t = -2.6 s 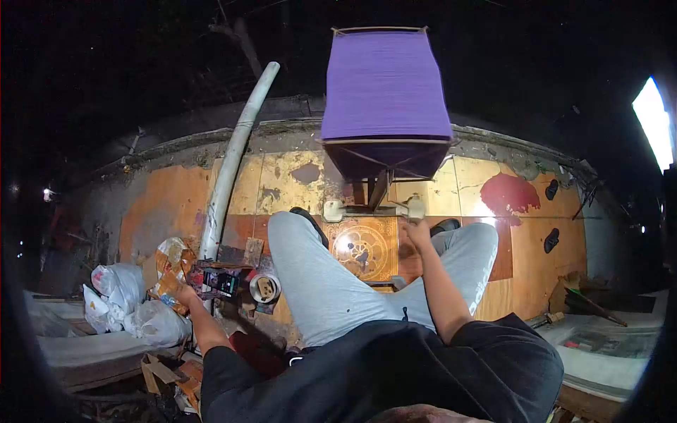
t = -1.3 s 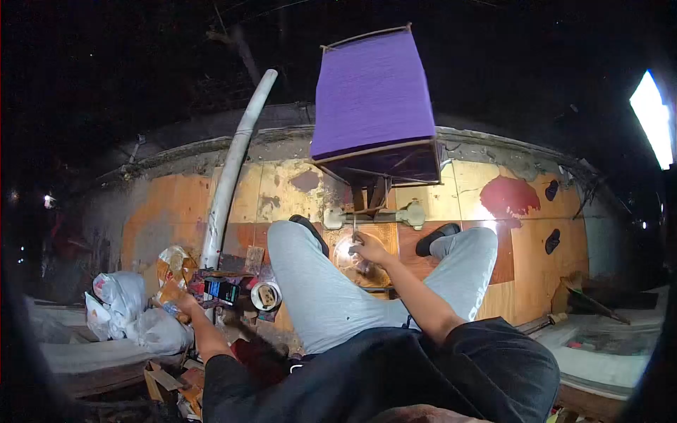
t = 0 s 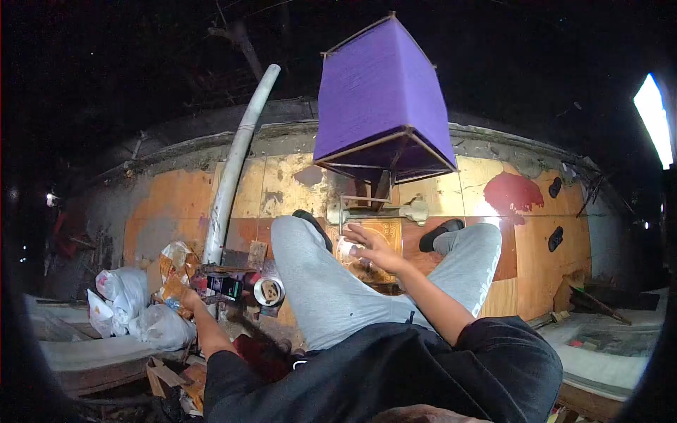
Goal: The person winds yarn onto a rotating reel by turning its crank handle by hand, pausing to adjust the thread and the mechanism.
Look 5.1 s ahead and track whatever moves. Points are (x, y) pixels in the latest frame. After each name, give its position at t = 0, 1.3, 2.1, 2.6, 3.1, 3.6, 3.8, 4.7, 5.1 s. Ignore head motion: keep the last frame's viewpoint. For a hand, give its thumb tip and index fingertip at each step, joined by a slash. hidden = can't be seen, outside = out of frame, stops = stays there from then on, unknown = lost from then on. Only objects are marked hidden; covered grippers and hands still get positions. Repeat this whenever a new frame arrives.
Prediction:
right hand: (353, 252)/(351, 226) (406, 231)/(396, 233) (355, 237)/(349, 225) (431, 213)/(424, 216) (352, 246)/(353, 237) (423, 218)/(419, 217) (432, 213)/(430, 215) (435, 209)/(430, 210) (397, 230)/(398, 224)

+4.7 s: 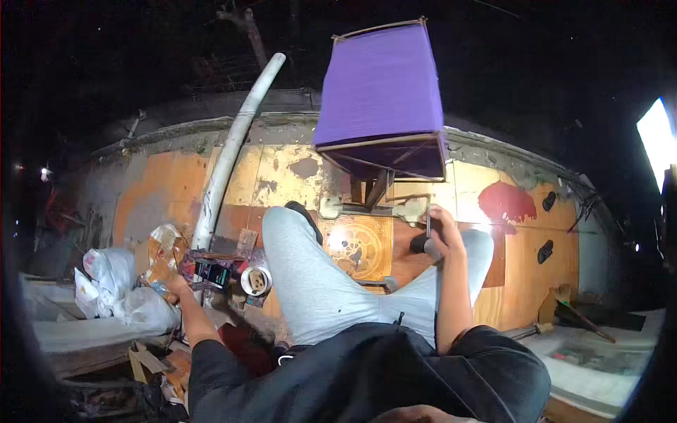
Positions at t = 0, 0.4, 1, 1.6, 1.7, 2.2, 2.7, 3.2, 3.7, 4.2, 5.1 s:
hand-cranked reel of purple yarn: (382, 100) (400, 101) (394, 99) (392, 102) (399, 104) (402, 101) (393, 101) (400, 101) (391, 104) (399, 99) (413, 106)
left hand: (173, 274)/(170, 275) (172, 272)/(173, 272) (171, 271)/(171, 271) (173, 257)/(170, 256) (173, 256)/(170, 255) (173, 258)/(169, 256) (171, 260)/(164, 259) (172, 261)/(164, 260) (171, 261)/(162, 259) (170, 263)/(159, 261) (169, 263)/(165, 264)
right hand: (432, 212)/(426, 212) (390, 229)/(391, 223) (412, 229)/(407, 221) (339, 244)/(354, 226) (333, 244)/(337, 226) (432, 216)/(432, 215) (338, 241)/(350, 222) (433, 216)/(436, 221) (349, 241)/(354, 227) (422, 209)/(415, 212) (395, 217)/(381, 215)

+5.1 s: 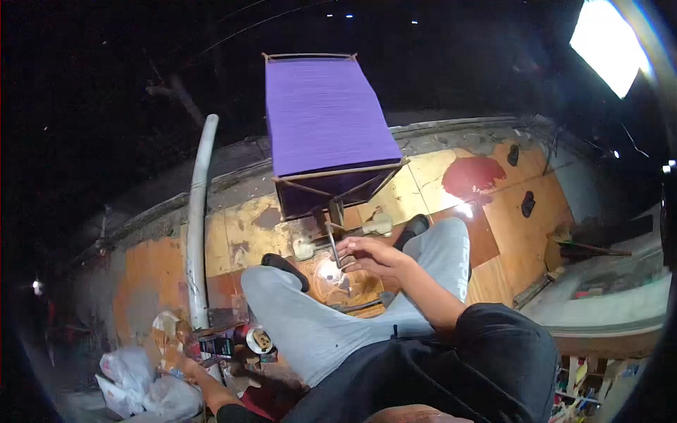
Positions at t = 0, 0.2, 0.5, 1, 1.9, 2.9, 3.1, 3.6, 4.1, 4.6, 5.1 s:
hand-cranked reel of purple yarn: (330, 132) (318, 129) (326, 130) (317, 129) (308, 131) (313, 129) (314, 127) (322, 125) (307, 131) (310, 130) (304, 132)
right hand: (351, 245)/(338, 248) (385, 224)/(383, 227) (353, 246)/(358, 243) (338, 256)/(324, 254) (317, 267)/(303, 264) (305, 275)/(305, 266) (339, 255)/(333, 256) (366, 241)/(367, 242) (328, 268)/(320, 270) (380, 236)/(382, 234) (316, 275)/(308, 266)

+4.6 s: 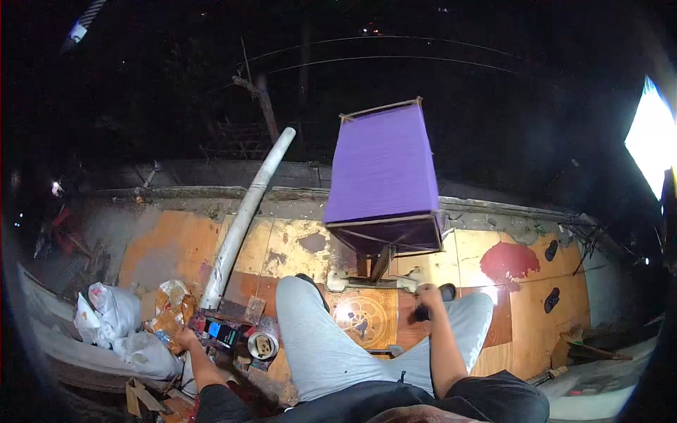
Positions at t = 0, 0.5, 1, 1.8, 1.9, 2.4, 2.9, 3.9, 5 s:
hand-cranked reel of purple yarn: (384, 178) (386, 178) (391, 178) (390, 178) (383, 179) (386, 178) (396, 181) (411, 190) (404, 185)
right hand: (414, 291)/(416, 290) (353, 304)/(347, 294) (420, 288)/(430, 281) (407, 287)/(402, 289) (425, 282)/(424, 285) (359, 305)/(358, 302) (413, 287)/(409, 287) (398, 296)/(387, 293) (401, 293)/(397, 295)

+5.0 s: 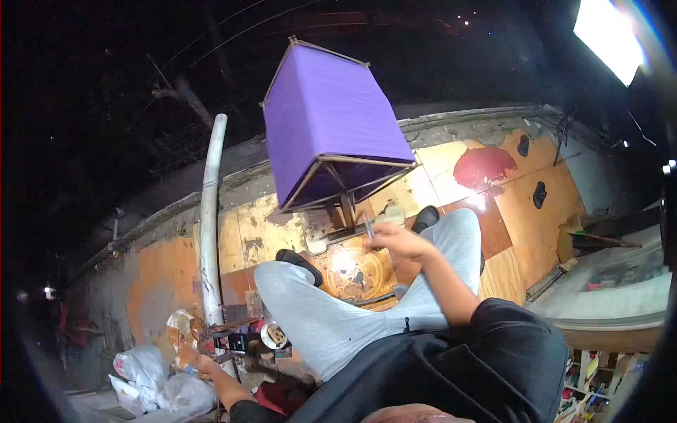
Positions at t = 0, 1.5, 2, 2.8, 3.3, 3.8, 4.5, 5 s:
right hand: (371, 242)/(368, 245) (363, 250)/(371, 236) (361, 261)/(344, 254) (321, 275)/(319, 268) (397, 217)/(401, 214) (321, 280)/(326, 260) (390, 226)/(397, 225) (317, 266)/(316, 258)

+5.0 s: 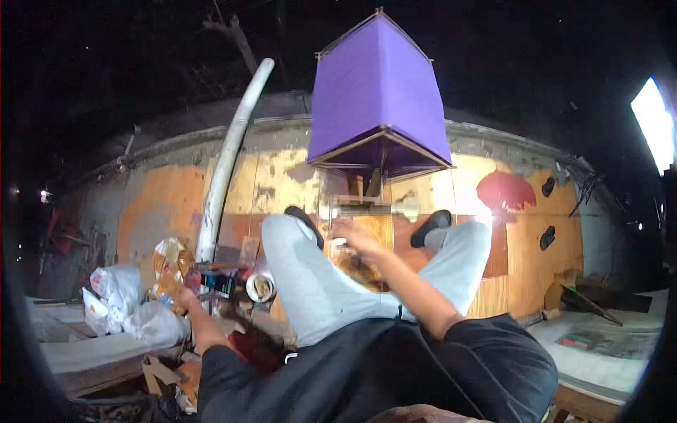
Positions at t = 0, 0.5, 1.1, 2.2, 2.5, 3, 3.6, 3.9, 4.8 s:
hand-cranked reel of purple yarn: (379, 99) (382, 106) (377, 106) (385, 96) (387, 94) (382, 105) (393, 95) (384, 96) (408, 95)
left hand: (177, 284)/(176, 288) (182, 289)/(181, 293) (177, 280)/(186, 284) (347, 221)/(329, 217) (411, 219)/(409, 219) (382, 220)/(384, 228) (380, 207)/(387, 216) (427, 220)/(431, 225) (379, 206)/(383, 213)
right hand: (335, 230)/(333, 223) (425, 221)/(428, 223) (334, 236)/(331, 231) (341, 225)/(331, 222) (412, 219)/(405, 216) (376, 232)/(375, 232) (450, 227)/(454, 215) (460, 226)/(471, 212) (460, 206)/(465, 204)

